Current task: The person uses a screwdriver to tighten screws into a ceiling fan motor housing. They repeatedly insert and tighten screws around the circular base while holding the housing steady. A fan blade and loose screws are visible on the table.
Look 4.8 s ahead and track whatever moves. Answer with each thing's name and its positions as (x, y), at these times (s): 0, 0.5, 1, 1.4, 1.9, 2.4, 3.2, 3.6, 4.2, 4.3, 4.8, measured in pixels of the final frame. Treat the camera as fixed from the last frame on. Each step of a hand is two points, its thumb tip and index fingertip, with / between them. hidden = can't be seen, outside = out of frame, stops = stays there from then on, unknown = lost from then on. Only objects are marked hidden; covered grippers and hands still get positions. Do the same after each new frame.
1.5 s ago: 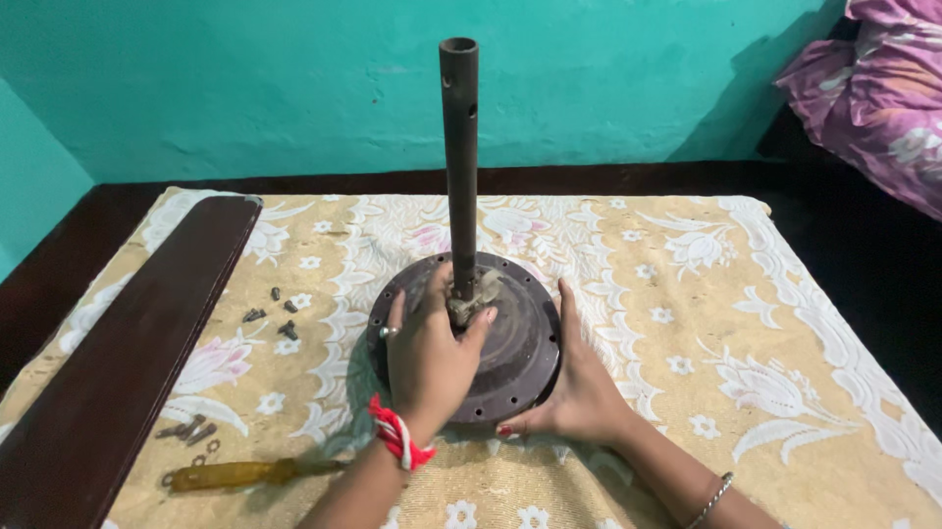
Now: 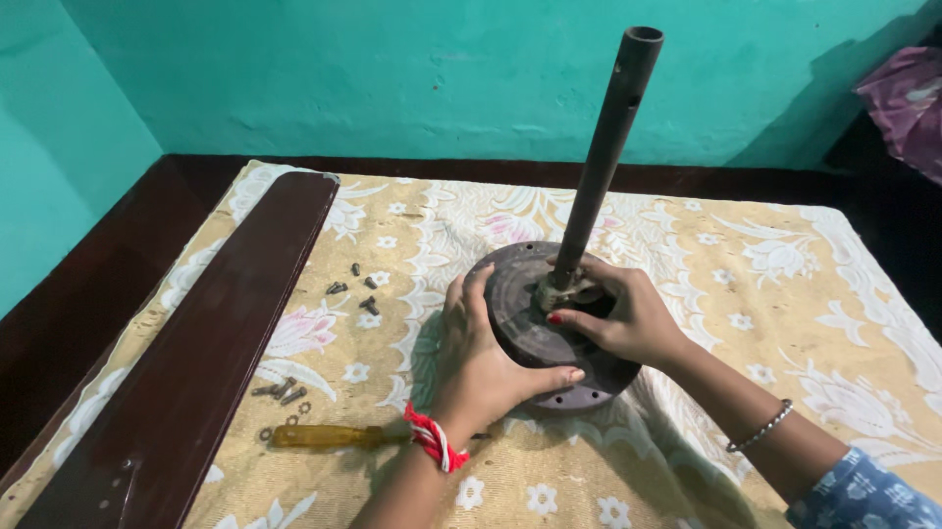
dark round ceiling fan motor housing with downrod: (553, 320) (550, 323) (561, 329) (556, 333) (551, 336) (554, 340) (559, 352) (560, 349) stops
left hand: (573, 379)/(481, 266) (492, 309)/(455, 260) (471, 302)/(475, 277) (471, 308)/(476, 291) (474, 312)/(475, 286) (472, 312)/(482, 286) (477, 309)/(486, 289) (476, 306)/(485, 290) (477, 309)/(480, 293) (479, 309)/(480, 292) (469, 319)/(475, 292)
right hand: (557, 319)/(554, 269) (600, 308)/(634, 237) (707, 316)/(645, 276) (700, 308)/(644, 286) (694, 283)/(611, 280) (680, 287)/(613, 290) (644, 287)/(620, 294) (623, 325)/(594, 272) (581, 324)/(573, 297) (579, 326)/(571, 299) (571, 316)/(572, 292)

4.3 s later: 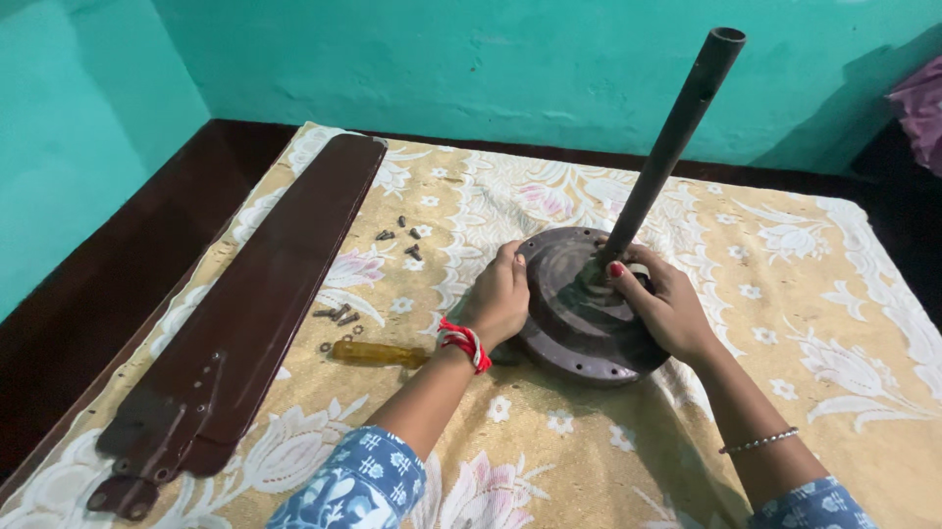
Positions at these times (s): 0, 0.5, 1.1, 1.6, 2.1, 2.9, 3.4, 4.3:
left hand: (520, 256)/(521, 242) (512, 262)/(517, 240) (456, 251)/(454, 273) (401, 275)/(415, 217) (409, 276)/(416, 225) (405, 265)/(401, 214) (399, 264)/(388, 207) (340, 297)/(349, 291)
right hand: (614, 271)/(607, 250) (608, 261)/(608, 244) (616, 266)/(612, 249) (571, 277)/(622, 234) (515, 348)/(507, 299) (450, 301)/(453, 262) (410, 257)/(420, 222) (409, 272)/(412, 237)

